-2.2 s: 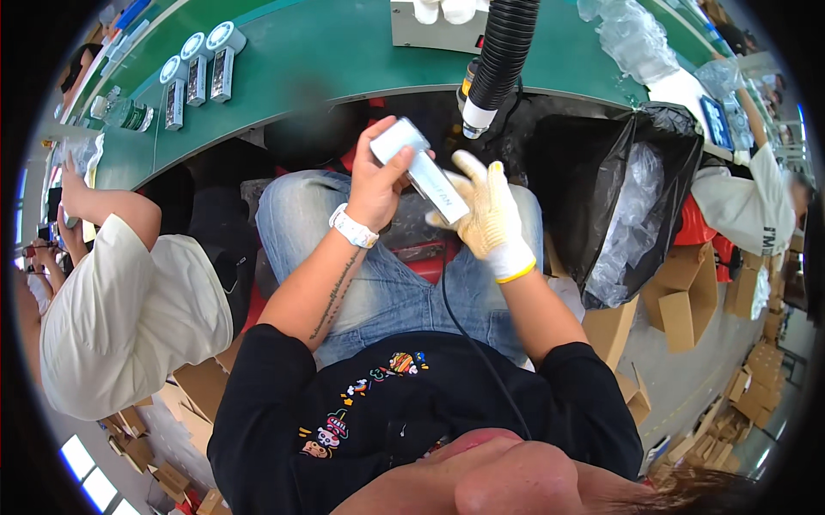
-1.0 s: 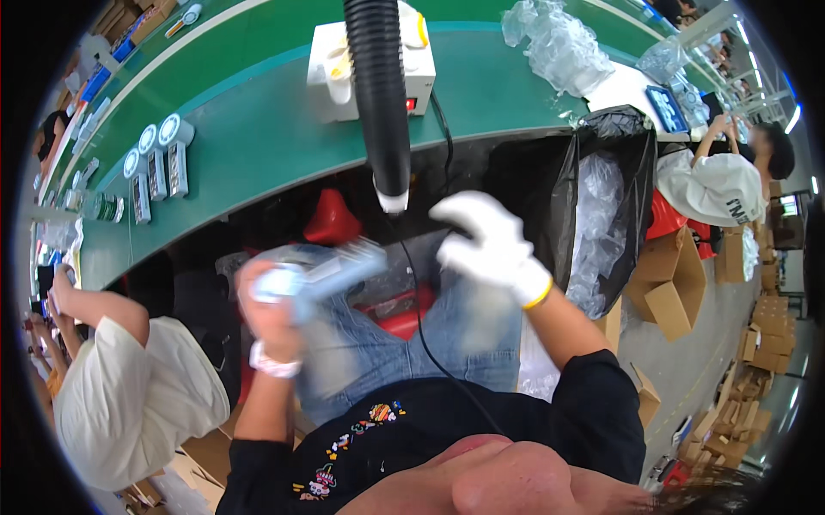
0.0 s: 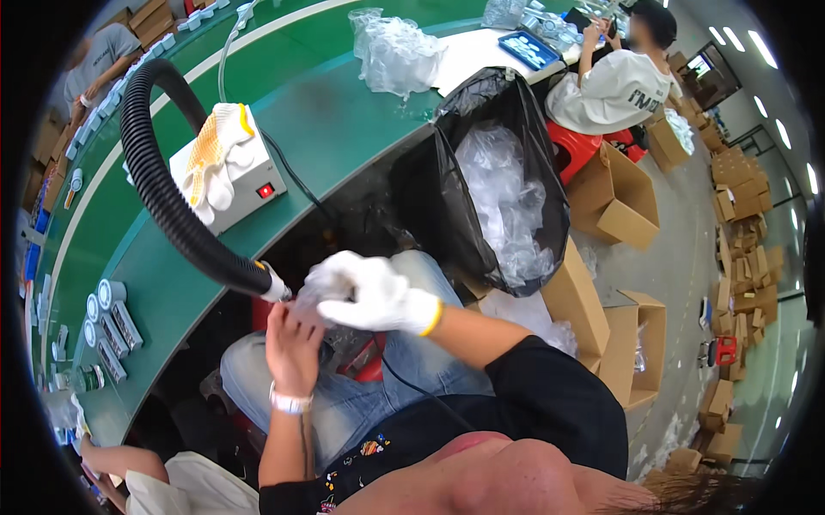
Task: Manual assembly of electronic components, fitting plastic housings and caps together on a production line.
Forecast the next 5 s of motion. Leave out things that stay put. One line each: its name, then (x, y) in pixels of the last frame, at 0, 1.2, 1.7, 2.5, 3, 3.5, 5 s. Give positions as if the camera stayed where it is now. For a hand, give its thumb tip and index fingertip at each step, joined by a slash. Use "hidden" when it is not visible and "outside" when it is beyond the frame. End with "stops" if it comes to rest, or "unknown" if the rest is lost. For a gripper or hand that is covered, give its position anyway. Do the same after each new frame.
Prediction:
light blue handheld fan: hidden hidden (102, 296) (140, 278) (290, 287) (267, 305) (371, 395)
clear plastic cover: (311, 299) (311, 294) (319, 304) (322, 282) (351, 296) (332, 311) (383, 376)
small clear plastic bag: (313, 294) (378, 294) hidden hidden hidden hidden hidden
left hand: (268, 318)/(286, 300) (283, 291)/(277, 282) (166, 309)/(134, 305) (159, 284)/(154, 285) (308, 274)/(295, 261) (293, 293)/(275, 277) (384, 393)/(365, 388)
right hand: (327, 305)/(316, 275) (368, 303)/(355, 280) (319, 310)/(297, 280) (327, 307)/(308, 272) (353, 321)/(345, 275) (330, 334)/(320, 286) (392, 383)/(389, 370)

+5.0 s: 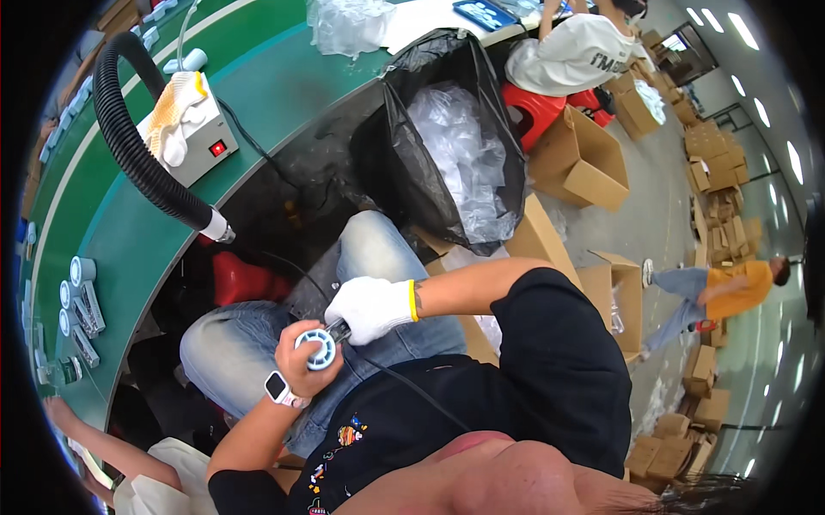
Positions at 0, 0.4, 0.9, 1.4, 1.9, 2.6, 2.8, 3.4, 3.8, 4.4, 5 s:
light blue handheld fan: (321, 344) (111, 275) (113, 182) (141, 79) stops
light blue handheld fan: (88, 294) (88, 294) (88, 294) (88, 294) (88, 294) (88, 294) (88, 294) (88, 294) (83, 267) (258, 251) (222, 263)
clear plastic cover: (339, 330) (146, 273) hidden hidden hidden hidden hidden hidden hidden hidden hidden
clear plastic cover: hidden hidden hidden (247, 245) (260, 258) (248, 271) (223, 269) (250, 241) (244, 243) (307, 259) (282, 280)
small clear plastic bag: hidden hidden hidden (248, 244) (280, 285) (366, 219) (366, 219) hidden hidden hidden hidden
left hand: (341, 347)/(319, 340) (138, 329)/(118, 327) (87, 171)/(77, 159) (203, 258)/(219, 233) (257, 250)/(244, 227) (224, 254)/(233, 240) (205, 270)/(208, 253) (103, 269)/(86, 277) (97, 277)/(83, 283) (247, 239)/(255, 226) (214, 253)/(213, 240)
right hand: (350, 337)/(346, 325) (335, 213)/(327, 188) (319, 10)/(322, 10) (248, 259)/(239, 232) (266, 281)/(259, 257) (253, 294)/(252, 239) (234, 299)/(219, 263) (246, 264)/(240, 245) (242, 269)/(234, 247) (310, 280)/(304, 247) (299, 305)/(279, 260)

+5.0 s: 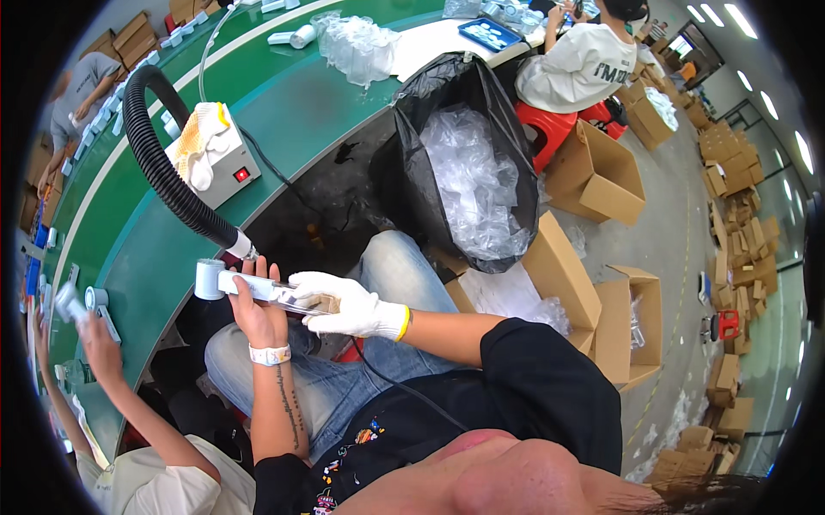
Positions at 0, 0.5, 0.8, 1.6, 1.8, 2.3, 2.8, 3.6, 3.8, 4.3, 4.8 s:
light blue handheld fan: (242, 285) (270, 294) (266, 301) (338, 372) (336, 356) (208, 256) (139, 174) stops
light blue handheld fan: hidden hidden (118, 309) (118, 309) (118, 309) (118, 309) (118, 309) (118, 309) (118, 309) (118, 309) (148, 271)
clear plastic cover: (299, 301) (303, 298) (298, 298) (362, 357) (359, 341) hidden hidden hidden hidden hidden hidden
clear plastic cover: hidden hidden hidden hidden hidden hidden (319, 191) (267, 269) (283, 255) (280, 246) (296, 270)
small clear plastic bag: hidden hidden hidden hidden hidden hidden (317, 194) (311, 326) (358, 216) hidden hidden
left hand: (235, 277)/(233, 266) (249, 307)/(223, 273) (240, 277)/(248, 260) (354, 371)/(344, 366) (353, 356)/(344, 349) (119, 211)/(105, 206) (165, 268)/(169, 263) (252, 263)/(248, 248) (252, 254)/(258, 244) (238, 308)/(225, 306) (154, 279)/(156, 268)
right hand: (315, 324)/(296, 283) (309, 317)/(290, 291) (301, 274)/(279, 294) (365, 371)/(349, 356) (365, 356)/(351, 342) (355, 60)/(366, 41) (332, 177)/(333, 156) (313, 300)/(298, 279) (366, 224)/(379, 198) (265, 270)/(261, 252) (302, 293)/(287, 255)

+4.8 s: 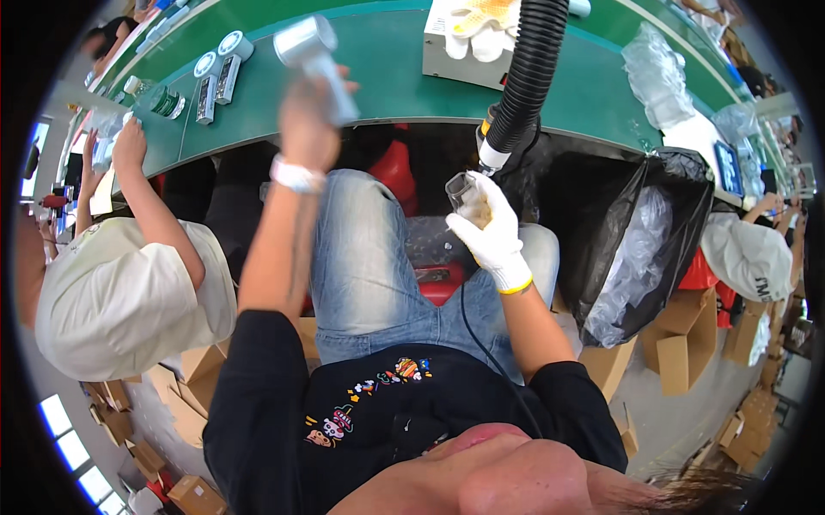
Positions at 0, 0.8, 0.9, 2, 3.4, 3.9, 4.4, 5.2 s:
light blue handheld fan: (317, 67) (448, 193) (443, 189) (441, 244) outside stops
light blue handheld fan: (231, 66) (231, 66) (231, 66) (231, 66) (231, 66) (231, 66) (231, 66) (406, 124)
clear plastic cover: (464, 196) (466, 220) (460, 216) (458, 257) hidden hidden hidden hidden
clear plastic cover: hidden hidden hidden hidden (456, 207) (474, 167) (480, 173) (464, 199)
small clear plastic bag: hidden hidden hidden hidden (454, 221) (627, 232) hidden hidden
left hand: (321, 80)/(328, 72) (443, 184)/(428, 142) (444, 184)/(430, 143) (432, 261)/(416, 213) (451, 183)/(462, 170) (441, 158)/(449, 151) (417, 181)/(417, 170) (395, 121)/(412, 115)
right hand: (450, 219)/(468, 176) (460, 216)/(480, 182) (466, 210)/(481, 179) (480, 263)/(481, 227) (442, 218)/(454, 189) (616, 234)/(610, 235) (450, 194)/(464, 159) (456, 224)/(473, 177)

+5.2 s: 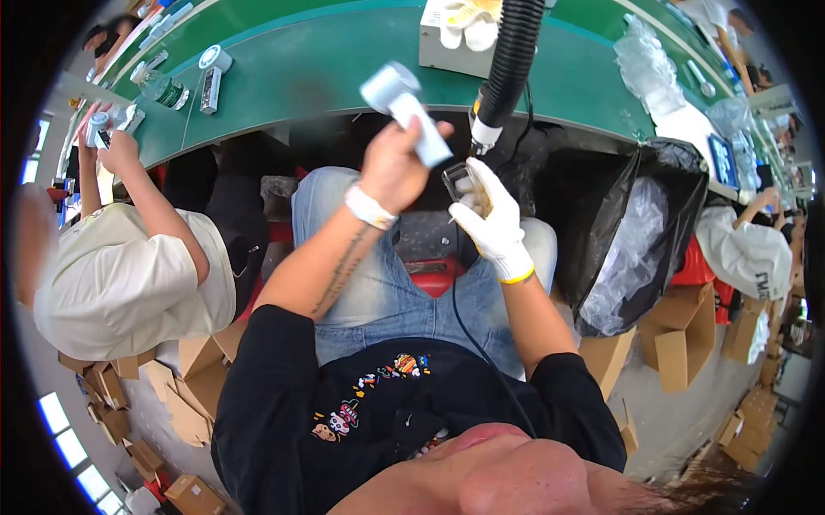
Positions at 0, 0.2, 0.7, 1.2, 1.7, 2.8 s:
light blue handheld fan: (407, 113) (441, 145) (455, 168) (436, 228) (432, 273) hidden
clear plastic cover: (463, 187) (477, 203) (470, 198) (459, 236) (454, 275) hidden
left hand: (398, 110)/(414, 106) (464, 155)/(466, 144) (461, 164)/(441, 124) (434, 232)/(432, 208) (436, 281)/(432, 266) outside
right hand: (454, 210)/(471, 166) (458, 215)/(479, 176) (490, 173)/(478, 157) (448, 259)/(446, 224) (441, 289)/(439, 266) (665, 91)/(670, 84)

